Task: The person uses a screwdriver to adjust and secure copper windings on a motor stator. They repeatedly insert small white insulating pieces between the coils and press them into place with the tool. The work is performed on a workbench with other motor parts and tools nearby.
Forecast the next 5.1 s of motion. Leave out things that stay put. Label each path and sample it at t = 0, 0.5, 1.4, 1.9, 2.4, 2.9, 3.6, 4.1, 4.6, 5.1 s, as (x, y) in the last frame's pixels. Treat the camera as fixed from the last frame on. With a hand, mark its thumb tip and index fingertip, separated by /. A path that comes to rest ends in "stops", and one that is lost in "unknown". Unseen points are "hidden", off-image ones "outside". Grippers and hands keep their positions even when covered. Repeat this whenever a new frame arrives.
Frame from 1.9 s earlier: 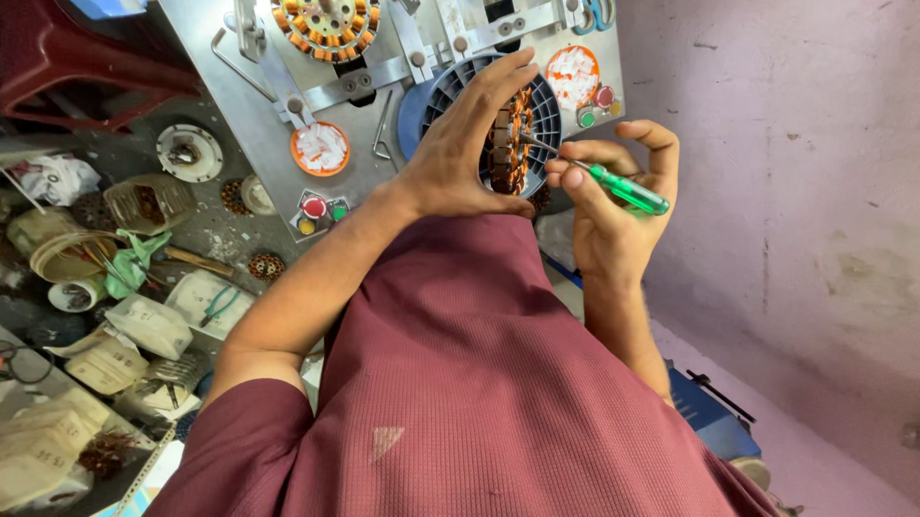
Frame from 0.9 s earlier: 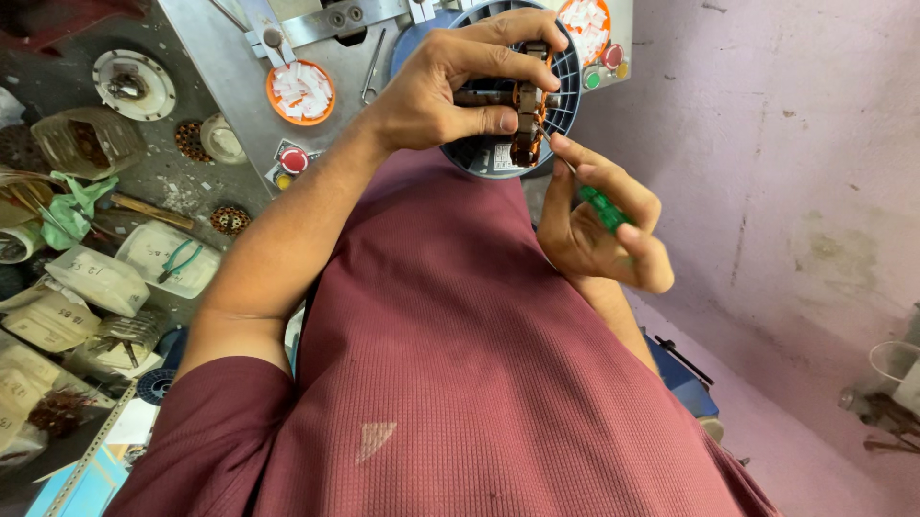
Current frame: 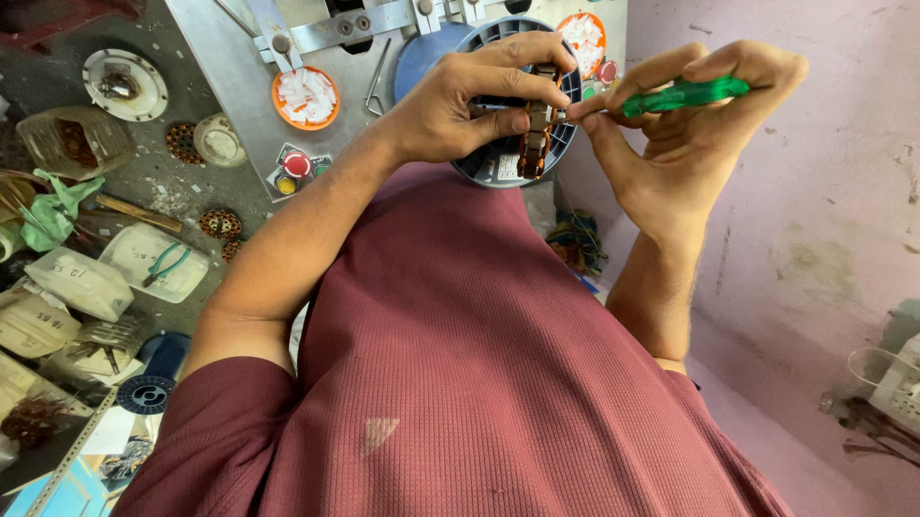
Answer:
green-handled screwdriver: (650, 102) (786, 149) (605, 97) (531, 135) (532, 117) (565, 100) (568, 98) (596, 60) (598, 51) (644, 51)
copper-wound stator with shaft: (539, 121) (542, 118) (542, 118) (542, 118) (542, 118) (506, 40) (524, 64) (521, 68) (524, 73) (514, 65)
small white insulating piece: hidden hidden hidden (457, 105) (484, 91) (525, 58) (530, 70) (534, 78) (529, 81) hidden
left hand: (534, 132)/(562, 104) (363, 76)/(357, 72) (350, 148)/(345, 143) (431, 104)/(436, 89) (472, 104)/(469, 85) (487, 61)/outside (515, 81)/(538, 34) (512, 83)/(540, 35) (513, 97)/(545, 42) (522, 140)/(543, 13)
right hand: (592, 106)/(700, 83) (800, 97)/(844, 76) (593, 72)/(590, 66) (482, 130)/(489, 88) (489, 105)/(500, 88) (538, 67)/(546, 52) (537, 77)/(546, 68) (539, 88)/(549, 62) (538, 84)/(553, 61) (660, 30)/(709, 7)

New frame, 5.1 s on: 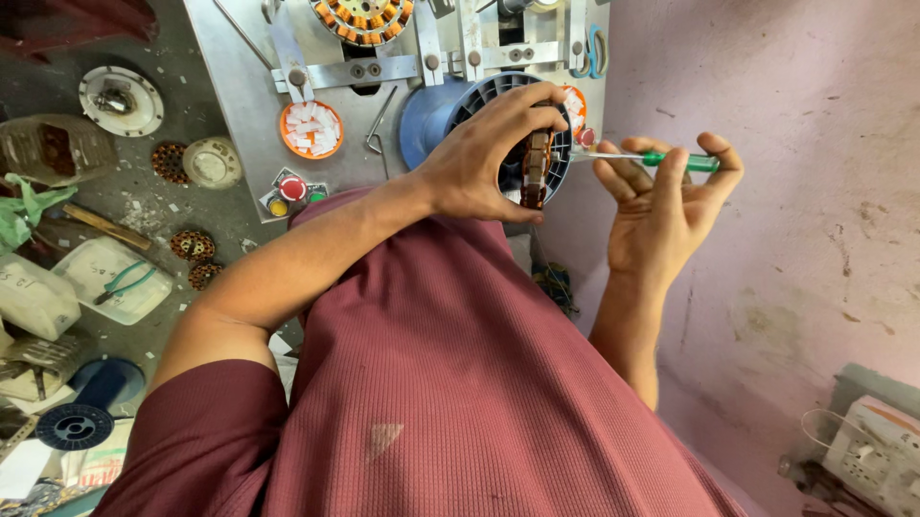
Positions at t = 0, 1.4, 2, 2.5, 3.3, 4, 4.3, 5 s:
green-handled screwdriver: (654, 158) (647, 144) (662, 198) (601, 221) (524, 250) (594, 226) (588, 224) (583, 232)
small white insulating piece: hidden hidden hidden hidden (479, 216) (547, 178) (550, 177) (555, 182)
left hand: (541, 220)/(566, 121) (536, 154)/(562, 129) (497, 155)/(492, 111) (349, 141)/(348, 132) (463, 208)/(468, 208) (516, 168)/(531, 122) (528, 181)/(554, 150) (535, 193)/(559, 162)
right hand: (668, 145)/(710, 127) (605, 139)/(703, 130) (613, 181)/(701, 187) (575, 363)/(559, 352) (487, 214)/(491, 208) (557, 184)/(567, 179) (557, 182)/(565, 177) (562, 186)/(568, 189)

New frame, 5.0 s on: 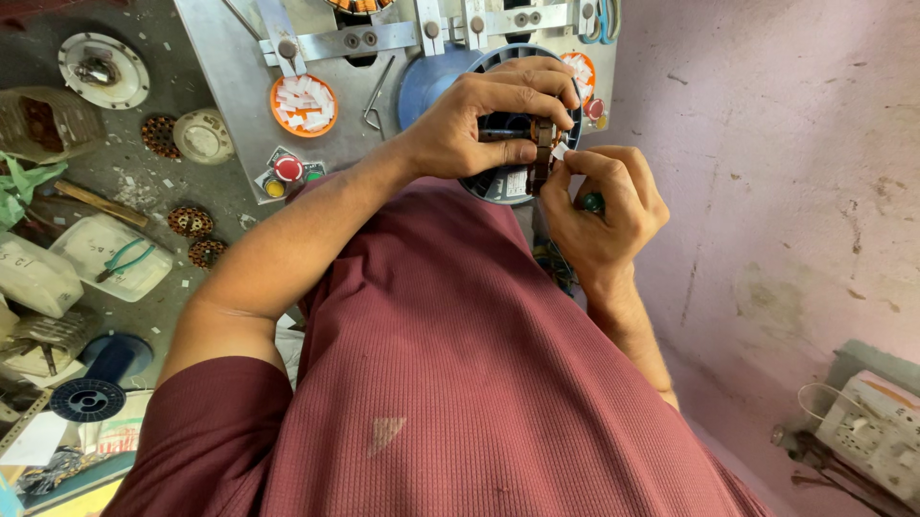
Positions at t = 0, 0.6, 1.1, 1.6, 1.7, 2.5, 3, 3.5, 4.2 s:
green-handled screwdriver: (591, 203) (592, 187) (593, 177) (636, 147) (638, 146) (618, 127) (666, 130) (596, 181) (557, 152)
copper-wound stator with shaft: (543, 141) (547, 144) (548, 144) (549, 146) (548, 148) (542, 150) (535, 132) (518, 108) (511, 127)
left hand: (539, 163)/(564, 128) (545, 152)/(572, 124) (546, 155)/(579, 121) (544, 166)/(578, 121) (546, 175)/(582, 122) (537, 163)/(572, 116) (550, 185)/(562, 88) (508, 125)/(531, 68) (507, 138)/(528, 99)
right hand: (567, 155)/(574, 158) (566, 160)/(568, 153) (565, 158)/(571, 148) (574, 160)/(579, 143) (572, 157)/(580, 141) (558, 151)/(578, 135) (691, 110)/(717, 95) (569, 160)/(636, 201) (563, 137)/(580, 166)

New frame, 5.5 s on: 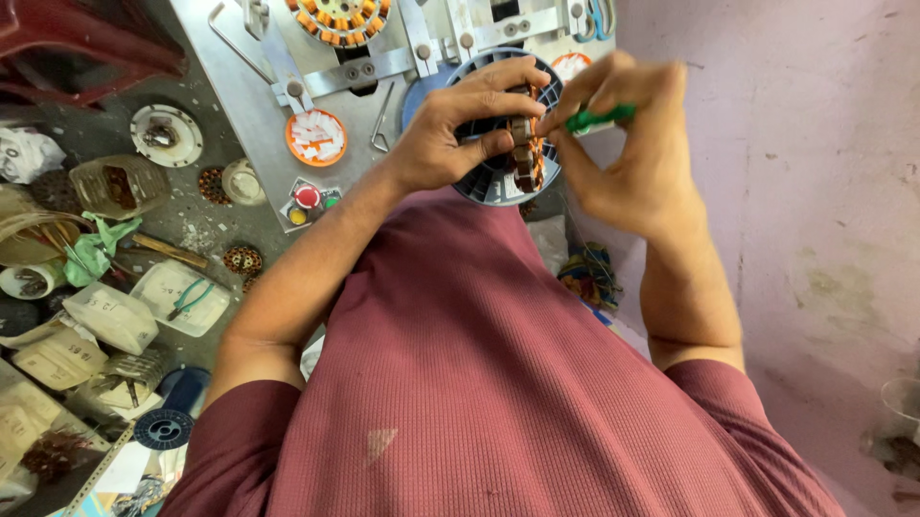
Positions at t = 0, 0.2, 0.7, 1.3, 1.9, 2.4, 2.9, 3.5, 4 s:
green-handled screwdriver: (584, 121) (638, 140) (626, 159) (640, 162) (521, 184) (530, 182) (557, 190) (547, 192) (592, 147)
copper-wound stator with shaft: (526, 141) (529, 126) (529, 126) (529, 126) (529, 126) (529, 126) (479, 132) (495, 144) (504, 155)
small white insulating piece: hidden hidden hidden hidden (454, 169) (485, 175) (517, 146) (516, 150) (529, 157)
left hand: (522, 144)/(543, 107) (465, 112)/(457, 58) (353, 130)/(349, 119) (343, 113)/(340, 106) (446, 172)/(445, 155) (478, 167)/(477, 160) (479, 148)/(504, 95) (505, 151)/(527, 123) (507, 177)/(532, 125)
right hand: (551, 122)/(610, 95) (604, 139)/(680, 134) (608, 135)/(603, 119) (624, 130)/(618, 130) (467, 169)/(478, 146) (498, 170)/(507, 164) (526, 152)/(534, 143) (526, 158)/(525, 155) (531, 158)/(539, 139)

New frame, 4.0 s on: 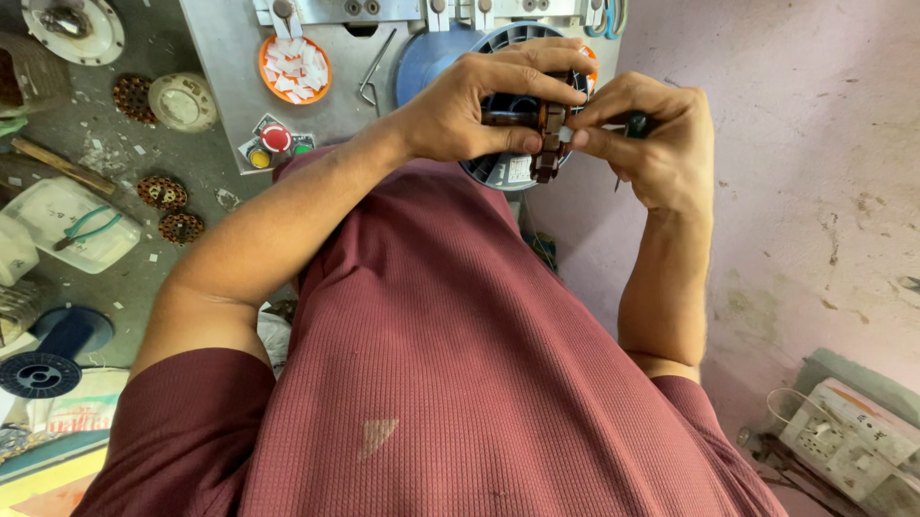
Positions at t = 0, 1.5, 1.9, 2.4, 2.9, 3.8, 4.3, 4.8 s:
green-handled screwdriver: (634, 129) (591, 195) (615, 121) (638, 48) (681, 230) (560, 258) (464, 242) (596, 180)
copper-wound stator with shaft: (552, 129) (540, 116) (536, 109) (531, 108) (602, 122) stops
small white insulating piece: hidden hidden hidden hidden hidden hidden (395, 53) (523, 138)
left hand: (541, 155)/(578, 101) (534, 126)/(557, 88) (528, 121)/(551, 75) (525, 109)/(548, 75) (413, 33)/(407, 20) (371, 51)/(362, 50) (391, 58)/(390, 50) (508, 135)/(505, 125)
right hand: (567, 137)/(578, 117) (569, 169)/(625, 220) (582, 120)/(685, 89) (594, 70)/outside (636, 212)/(726, 214) (535, 265)/(607, 249) (452, 260)/(479, 211) (550, 161)/(561, 138)

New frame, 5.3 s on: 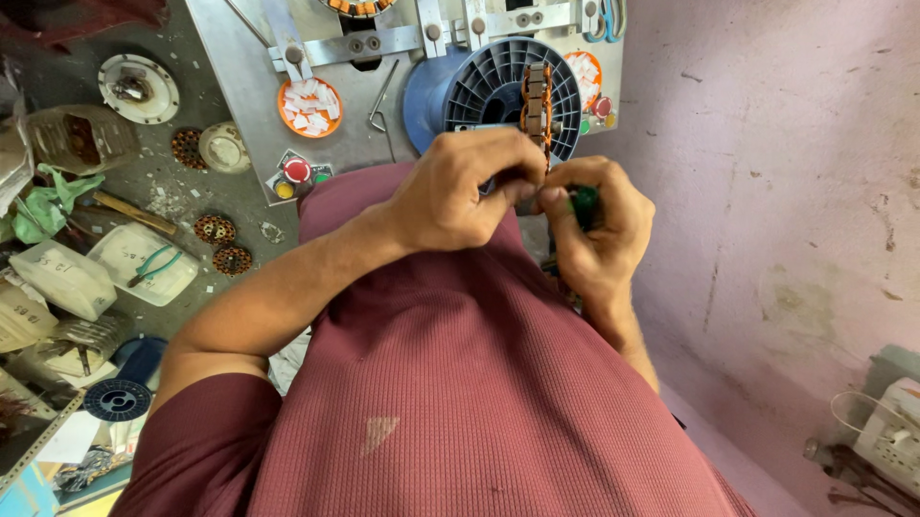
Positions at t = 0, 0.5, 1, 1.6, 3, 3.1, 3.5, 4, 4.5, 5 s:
green-handled screwdriver: (582, 203) (608, 186) (601, 185) (630, 148) (601, 138) (600, 146) (575, 147) (581, 73) (561, 82) (547, 122)
copper-wound stator with shaft: (536, 112) (552, 137) (552, 139) (550, 147) (514, 97) (515, 99) (511, 100) (498, 107) (508, 136) (502, 137)
small white insulating piece: (534, 153) (567, 146) (563, 145) (570, 152) hidden hidden hidden hidden hidden hidden
left hand: (532, 185)/(534, 169) (545, 150)/(568, 111) (548, 146)/(575, 115) (547, 168)/(579, 117) (533, 152)/(532, 47) (507, 120)/(528, 51) (513, 113)/(525, 65) (505, 118)/(515, 74) (513, 143)/(528, 102) (515, 141)/(526, 96)
right hand: (553, 182)/(559, 175) (573, 151)/(585, 143) (571, 151)/(577, 146) (577, 153)/(587, 137) (569, 129)/(664, 127) (568, 125)/(657, 132) (558, 134)/(608, 164) (559, 82)/(620, 38) (542, 98)/(593, 21) (538, 123)/(534, 104)

